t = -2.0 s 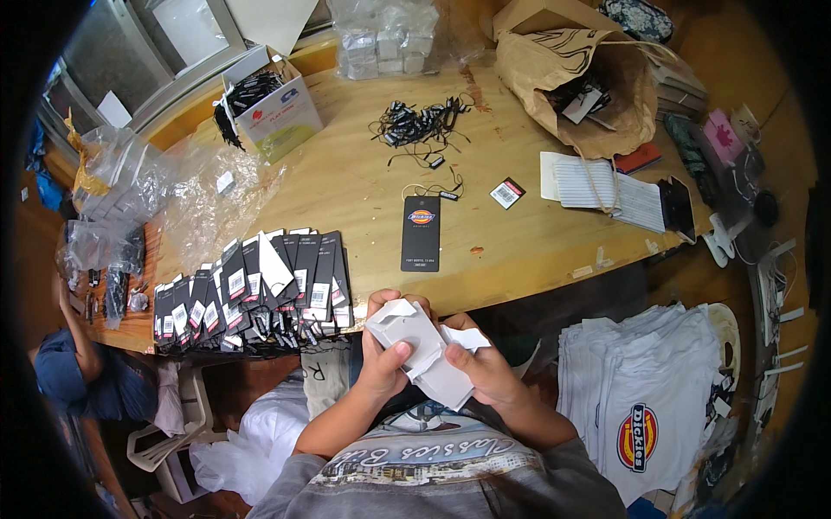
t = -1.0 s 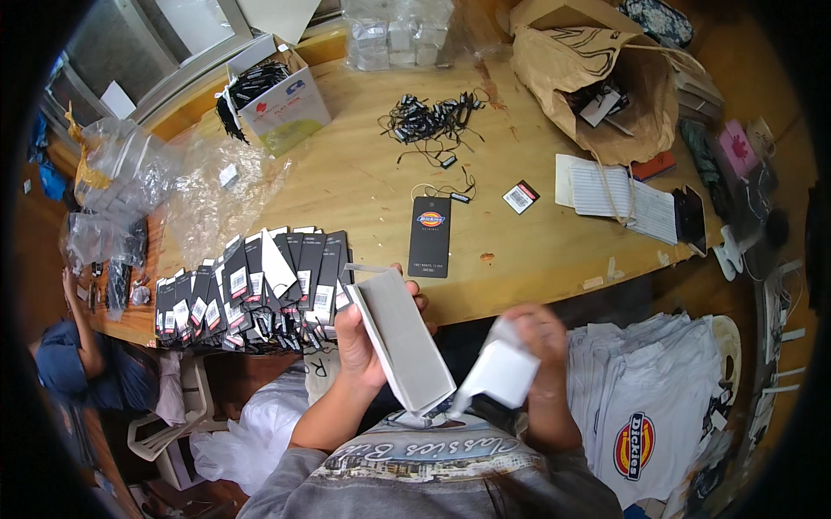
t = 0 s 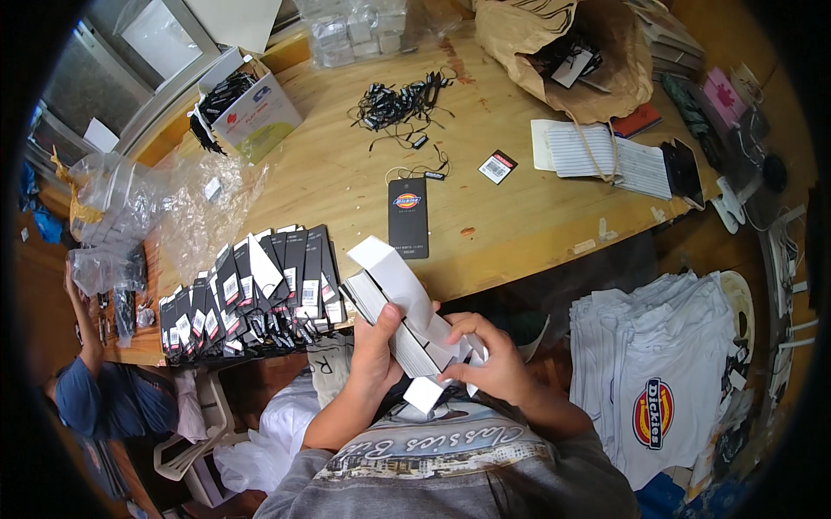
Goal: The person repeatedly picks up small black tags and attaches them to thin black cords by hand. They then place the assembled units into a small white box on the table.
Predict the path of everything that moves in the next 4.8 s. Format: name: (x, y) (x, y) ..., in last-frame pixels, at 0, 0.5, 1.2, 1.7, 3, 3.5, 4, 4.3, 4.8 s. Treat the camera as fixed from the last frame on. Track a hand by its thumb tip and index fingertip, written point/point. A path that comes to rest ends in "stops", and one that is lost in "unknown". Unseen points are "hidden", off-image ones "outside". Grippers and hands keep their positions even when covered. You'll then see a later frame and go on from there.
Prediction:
stack of white size tags: (396, 331) (365, 313) (360, 198) (355, 185) (313, 186) stops
white paper wrapper: (435, 340) (523, 332) (466, 381) (567, 349) hidden hidden hidden hidden hidden
long white size tag: hidden hidden hidden hidden (319, 254) (392, 314) (434, 343) (432, 339) (395, 293)
black Dickies hang tag: (408, 218) (408, 218) (408, 218) (408, 218) (408, 218) (407, 212) (409, 220) (404, 220) (392, 188)
left hand: (392, 308)/(402, 282) (342, 294)/(362, 274) (340, 177)/(322, 172) (339, 159)/(324, 151) (307, 213)/(301, 194) (385, 274)/(383, 262) (443, 304)/(439, 290) (441, 302)/(434, 291) (387, 267)/(380, 251)
right hand: (442, 374)/(454, 341) (548, 299)/(557, 311) (463, 382)/(463, 379) (568, 352)/(581, 336) (430, 229)/(403, 176) (426, 222)/(411, 172) (428, 224)/(414, 178) (413, 213)/(407, 176) (412, 167)/(408, 155)

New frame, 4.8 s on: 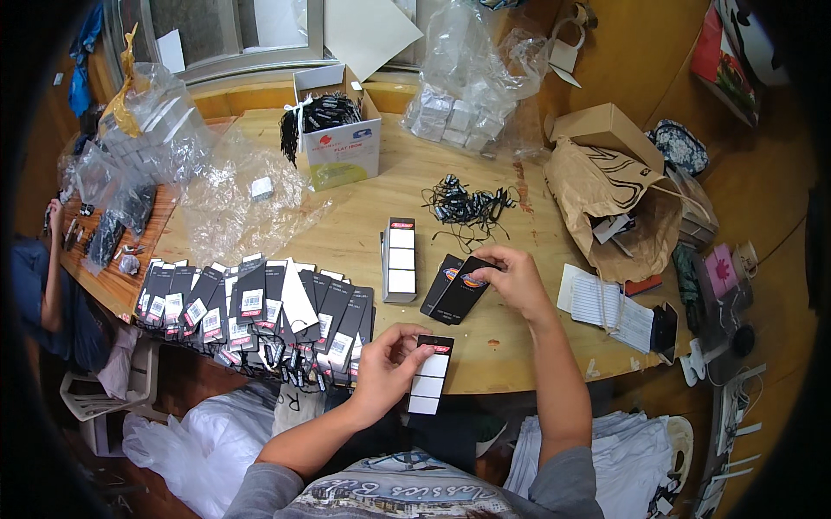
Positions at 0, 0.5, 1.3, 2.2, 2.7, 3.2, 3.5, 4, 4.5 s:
long white size tag: (428, 375) (440, 364) (436, 384) (445, 375) (455, 377) (426, 396) (418, 398) (435, 360) hidden
black Dickies hang tag: (462, 291) (463, 337) (451, 350) (470, 347) (491, 352) (460, 376) (454, 376) (447, 336) (437, 325)
small barcode tag: hidden hidden (501, 328) (482, 328) (510, 337) (480, 360) (474, 361) (451, 319) (457, 327)
thin black cord with plastic seal: (489, 280) (489, 280) (489, 280) (498, 254) (531, 274) (541, 287) (562, 295) (491, 344) (464, 348)
left hand: (431, 352)/(427, 336) (446, 334)/(437, 324) (439, 330)/(426, 330) (468, 318)/(459, 306) (503, 321)/(499, 311) (471, 346)/(467, 338) (464, 346)/(457, 338) (437, 313)/(418, 306) (444, 323)/(411, 314)
right hand: (474, 275)/(474, 262) (471, 310)/(472, 298) (506, 316)/(515, 300) (519, 247)/(513, 244) (556, 243)/(541, 247) (620, 225)/(609, 218) (656, 240)/(642, 225) (494, 317)/(498, 312) (471, 327)/(478, 329)

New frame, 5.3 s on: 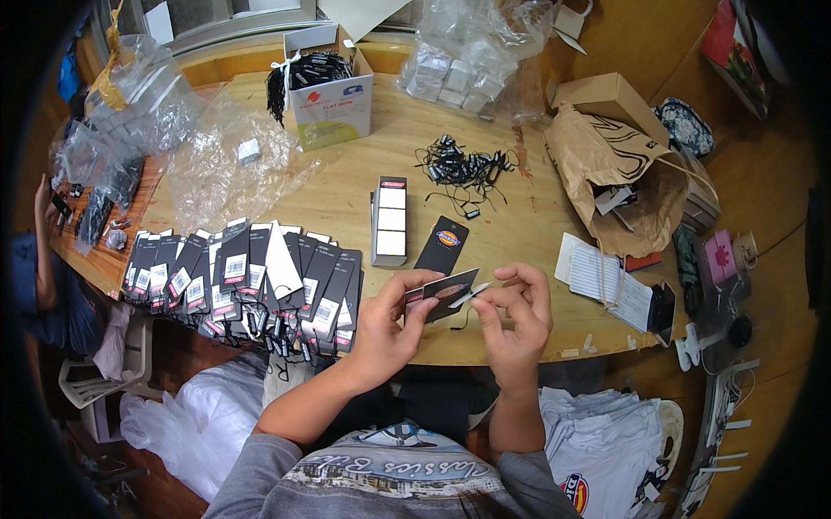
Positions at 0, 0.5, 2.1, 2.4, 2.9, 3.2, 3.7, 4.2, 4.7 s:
long white size tag: hidden hidden (409, 310) (406, 304) (428, 328) (434, 324) (443, 316) (459, 310) (459, 322)
long white size tag: hidden hidden hidden hidden hidden hidden (419, 281) (405, 226) (400, 224)
black Dickies hang tag: (441, 296) (465, 291) (468, 317) (474, 310) (459, 336) (468, 328) (467, 319) (472, 308) (475, 316)
thin black cord with plastic seal: (464, 315) (463, 325) (450, 351) (451, 343) (449, 344) (448, 345) (447, 346) (457, 339) (450, 346)
left hand: (431, 302)/(434, 277) (431, 321)/(452, 291) (430, 325)/(435, 323) (432, 322)/(438, 320) (432, 355)/(444, 320) (440, 358)/(447, 307) (420, 300)/(419, 261) (412, 203)/(403, 185) (465, 328)/(469, 316)
right hand: (475, 297)/(487, 293) (471, 308)/(481, 302) (464, 322)/(471, 320) (465, 325)/(471, 324) (465, 336)/(475, 332) (470, 334)/(480, 329) (483, 326)/(492, 322) (496, 319)/(504, 315) (478, 323)/(485, 320)

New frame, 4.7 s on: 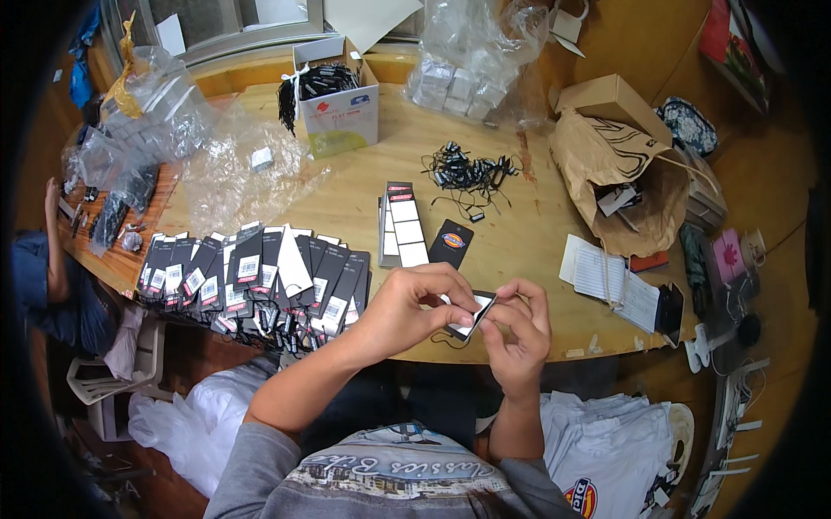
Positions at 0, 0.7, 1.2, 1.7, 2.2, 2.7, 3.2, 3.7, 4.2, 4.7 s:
long white size tag: (461, 317) (451, 339) (415, 360) (377, 380) (401, 345) (379, 357) hidden hidden hidden hidden
black Dickies hang tag: (476, 311) (464, 340) (430, 363) (394, 384) (409, 360) hidden hidden hidden (367, 434) (249, 272)
thin black cord with plastic seal: (452, 340) (440, 316) (405, 350) (395, 336) (433, 330) (446, 342) (443, 350) (441, 377) (408, 417) hidden
left hand: (467, 323)/(470, 311) (407, 292)/(402, 290) (372, 302)/(369, 298) (362, 312)/(362, 306) (374, 337)/(383, 327) (415, 355)/(409, 324) (424, 360)/(417, 324) (429, 388)/(416, 333) (370, 451)/(384, 431) (244, 263)/(261, 265)
right hand: (480, 319)/(486, 315) (472, 340)/(475, 336) (431, 358)/(427, 339) (392, 347)/(389, 335) (438, 338)/(440, 325) (455, 340)/(445, 341) (449, 349)/(444, 345) (444, 379)/(438, 370) (414, 422)/(409, 407) (287, 381)/(281, 379)

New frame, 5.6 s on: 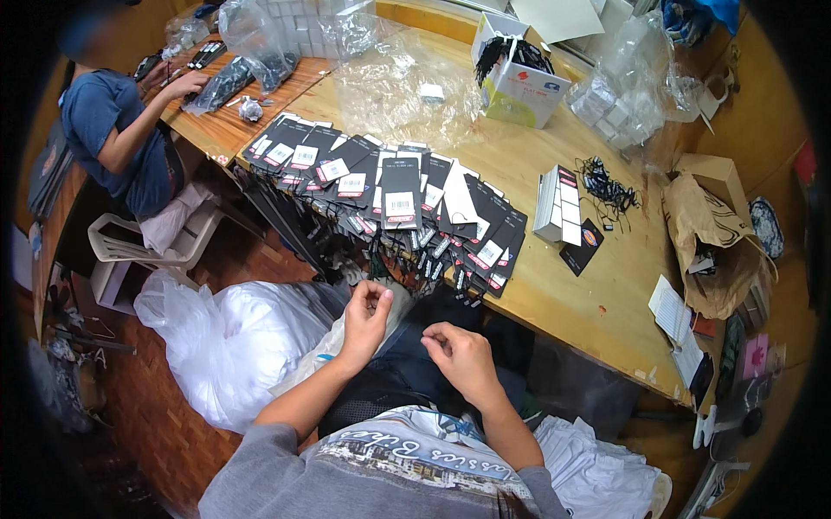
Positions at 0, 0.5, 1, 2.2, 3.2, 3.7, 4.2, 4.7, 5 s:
left hand: (389, 292)/(384, 293) (401, 300)/(381, 283) (249, 204)/(249, 205) (391, 289)/(391, 284) (275, 197)/(280, 195) (292, 214)/(296, 208) (328, 230)/(321, 227) (345, 261)/(339, 236) (349, 257)/(351, 235)
right hand: (429, 341)/(434, 334) (440, 327)/(461, 289) (405, 289)/(408, 293) (382, 275)/(377, 278) (385, 272)/(385, 263) (372, 268)/(379, 256) stops

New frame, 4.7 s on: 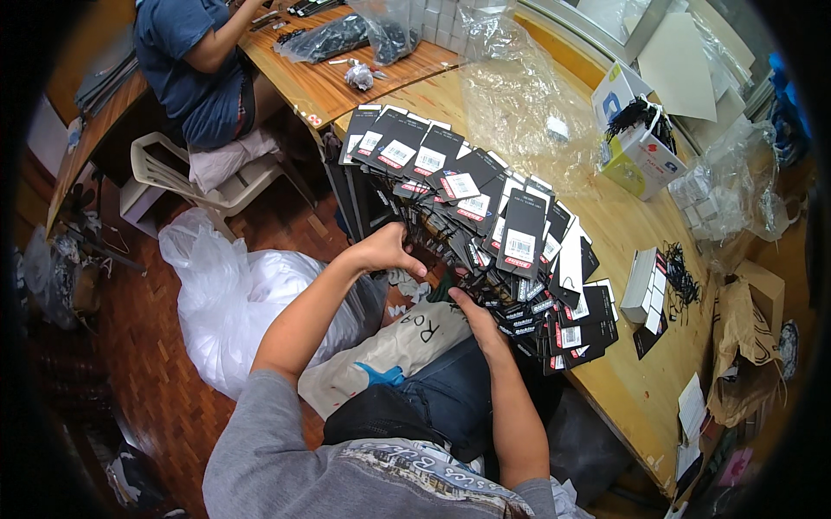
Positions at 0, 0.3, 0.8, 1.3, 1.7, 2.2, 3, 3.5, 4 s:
black Dickies hang tag: (522, 231) (522, 231) (521, 231) (521, 232) (522, 231) (525, 233) (538, 268) hidden hidden
small barcode tag: (519, 248) (519, 248) (518, 247) (517, 248) (519, 247) (521, 249) (539, 284) hidden hidden
bunch of black tags with cords: (480, 228) (480, 228) (476, 234) (473, 236) (472, 238) (480, 248) (512, 282) (568, 460) (534, 465)
left hand: (422, 275)/(422, 246) (432, 275)/(437, 251) (443, 289)/(449, 266) (449, 274)/(453, 263) (454, 268)/(459, 270) (459, 279)/(462, 288) (490, 326)/(500, 328) outside/(553, 508) (430, 469)/(446, 478)
right hand: (451, 289)/(455, 272) (450, 289)/(454, 274) (447, 291)/(445, 274) (445, 292)/(449, 273) (439, 301)/(442, 279) (436, 310)/(436, 302) (497, 352)/(492, 352) outside/(570, 489) outside

